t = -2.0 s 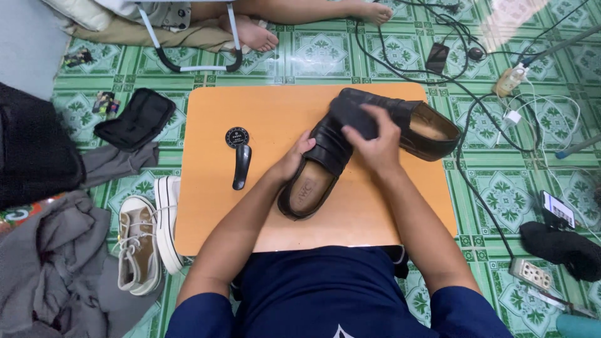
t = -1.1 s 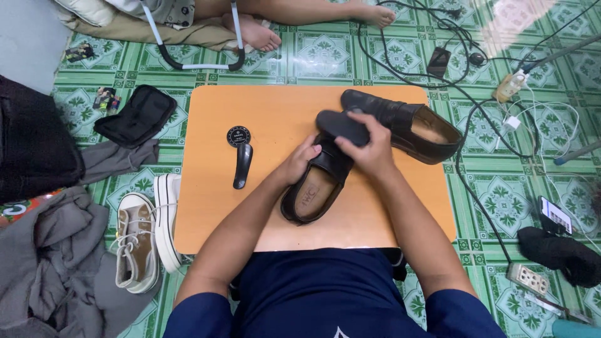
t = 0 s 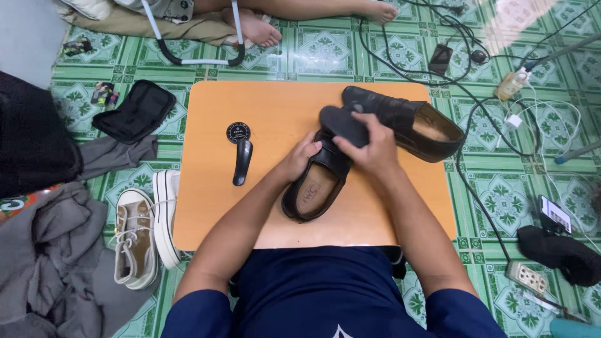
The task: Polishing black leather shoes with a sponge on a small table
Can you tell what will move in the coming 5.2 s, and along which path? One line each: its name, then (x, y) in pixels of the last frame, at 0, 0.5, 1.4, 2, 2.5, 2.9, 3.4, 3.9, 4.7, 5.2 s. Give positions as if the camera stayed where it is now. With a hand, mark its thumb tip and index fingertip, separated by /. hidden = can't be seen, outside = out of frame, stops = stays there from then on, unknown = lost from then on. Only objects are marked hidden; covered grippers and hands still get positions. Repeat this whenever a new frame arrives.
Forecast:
black leather loafer: (329, 161) (329, 162) (332, 162) (329, 163) (328, 162) (331, 162) (329, 165) (330, 162) (305, 132) (309, 131)
black oval polishing sponge brush: (344, 125) (348, 116) (362, 110) (350, 116) (360, 109) (361, 109) (338, 127) (350, 117) (336, 147) (344, 129)
left hand: (321, 144)/(327, 141) (320, 145)/(325, 141) (323, 147)/(326, 143) (321, 147)/(326, 142) (320, 147)/(327, 139) (322, 147)/(327, 142) (325, 146)/(328, 140) (324, 147)/(328, 142) (284, 124)/(304, 117) (266, 122)/(289, 113)
right hand: (338, 142)/(354, 117) (339, 131)/(357, 106) (350, 120)/(375, 103) (339, 127)/(358, 104) (348, 121)/(372, 98) (348, 120)/(372, 100) (330, 144)/(346, 117) (342, 131)/(359, 107) (332, 162)/(336, 145) (344, 134)/(345, 135)

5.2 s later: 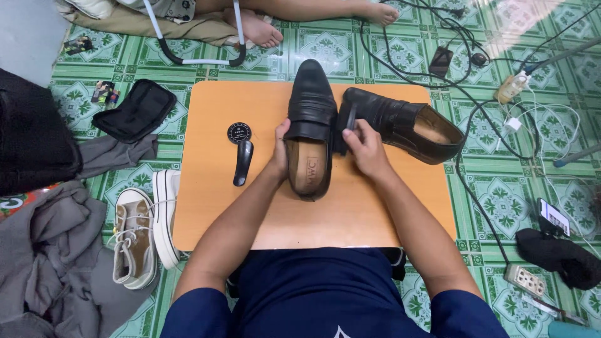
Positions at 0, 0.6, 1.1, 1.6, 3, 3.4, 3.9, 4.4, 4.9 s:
black leather loafer: (310, 130) (301, 126) (280, 117) (307, 129) stops
black oval polishing sponge brush: (345, 128) (334, 137) (322, 168) (355, 125) (316, 167) (323, 145) stops
left hand: (267, 120)/(290, 112) (254, 117)/(280, 108) (247, 110)/(276, 104) (285, 117)/(310, 116) (306, 118)/(291, 104) stops
right hand: (345, 133)/(346, 134) (332, 146)/(334, 141) (321, 182)/(326, 169) (344, 134)/(359, 111) (315, 182)/(314, 148) (317, 162)/(324, 128) (320, 163)/(328, 128) (318, 168)/(325, 132) (317, 166)/(326, 126)

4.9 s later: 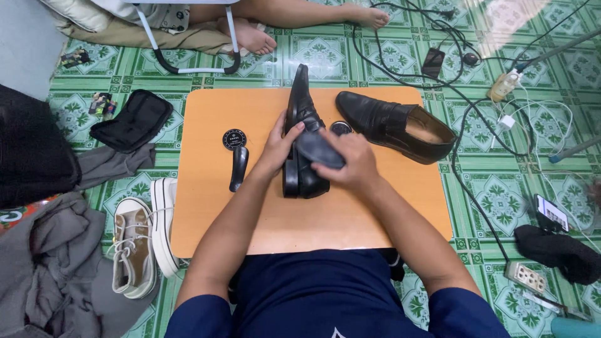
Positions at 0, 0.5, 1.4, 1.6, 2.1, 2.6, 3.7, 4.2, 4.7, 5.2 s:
black leather loafer: (304, 131) (305, 131) (303, 133) (307, 134) (308, 136) (316, 163) (315, 165) (321, 165) (318, 169) (317, 169)
black oval polishing sponge brush: (318, 150) (314, 158) (322, 146) (299, 187) (308, 170) (350, 115) (364, 112) (358, 115) (371, 109) (371, 108)
left hand: (304, 124)/(288, 109) (305, 124)/(289, 108) (306, 125)/(291, 109) (307, 124)/(293, 107) (308, 126)/(294, 109) (316, 151)/(323, 131) (322, 158)/(324, 133) (327, 158)/(322, 132) (324, 162)/(324, 135) (321, 164)/(325, 138)
right hand: (312, 169)/(320, 129) (309, 176)/(312, 139) (317, 164)/(323, 128) (299, 201)/(292, 167) (304, 185)/(304, 152) (352, 131)/(358, 100) (365, 118)/(364, 114) (357, 122)/(361, 118) (372, 117)/(374, 113) (371, 117)/(374, 110)

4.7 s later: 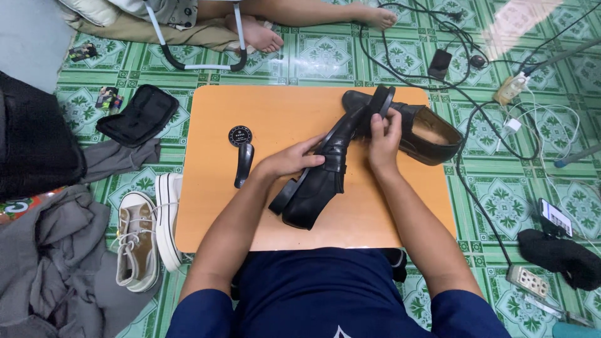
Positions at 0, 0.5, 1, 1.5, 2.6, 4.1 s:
black oval polishing sponge brush: (377, 109) (377, 108) (381, 105) (377, 109) (370, 110) (345, 139)
right hand: (378, 117)/(380, 113) (377, 117)/(380, 109) (381, 111)/(384, 94) (367, 117)/(386, 98) (354, 120)/(382, 94) (330, 155)/(351, 120)

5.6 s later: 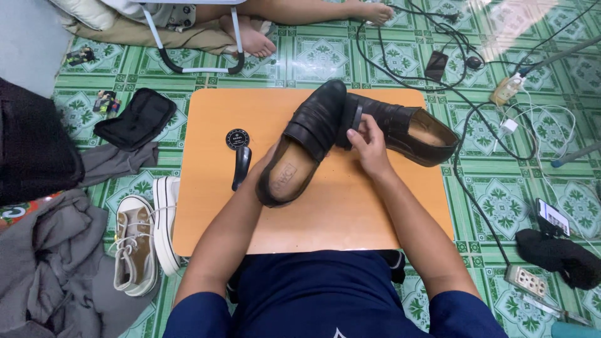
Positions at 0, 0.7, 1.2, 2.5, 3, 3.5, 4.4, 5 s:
black leather loafer: (303, 143) (303, 141) (304, 143) (298, 138) (304, 141) (296, 137) (289, 144) (317, 159)
black oval polishing sponge brush: (351, 123) (336, 147) (339, 133) (336, 133) (350, 119) (326, 145) (320, 152) (341, 128)
left hand: (304, 137)/(317, 136) (298, 124)/(316, 127) (281, 120)/(312, 124) (254, 141)/(281, 145) (279, 114)/(308, 119) (288, 117)/(315, 123) (299, 126)/(321, 132) (303, 129)/(322, 137)
right hand: (349, 131)/(352, 118) (332, 168)/(338, 140) (334, 147)/(344, 132) (331, 146)/(341, 130) (350, 130)/(355, 116) (325, 159)/(332, 143) (310, 171)/(322, 130) (332, 145)/(353, 115)

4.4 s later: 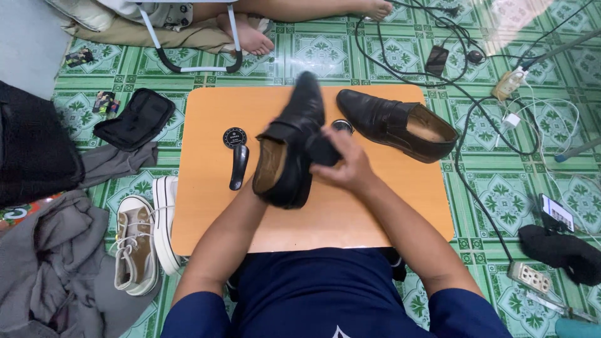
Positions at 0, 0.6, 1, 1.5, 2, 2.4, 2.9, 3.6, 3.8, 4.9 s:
black leather loafer: (291, 143) (318, 158) (320, 159) (322, 160) (322, 160) (322, 159) (323, 160) (320, 158) (319, 159) (313, 150)
black oval polishing sponge brush: (322, 150) (343, 126) (341, 123) (348, 117) (345, 123) (340, 128) (347, 122) (353, 116) (352, 115) (345, 126)
left hand: (301, 124)/(323, 130) (305, 127)/(324, 135) (318, 132)/(328, 136) (318, 136)/(329, 135) (313, 132)/(321, 137) (314, 132)/(320, 137) (317, 132)/(317, 133) (308, 132)/(322, 136) (308, 133)/(321, 138) (299, 124)/(312, 128)
right hand: (312, 169)/(324, 128) (334, 143)/(355, 113) (334, 141)/(349, 114) (338, 131)/(359, 107) (336, 140)/(349, 110) (333, 146)/(344, 116) (339, 132)/(353, 111) (345, 128)/(360, 110) (345, 127)/(360, 110) (348, 135)/(352, 127)

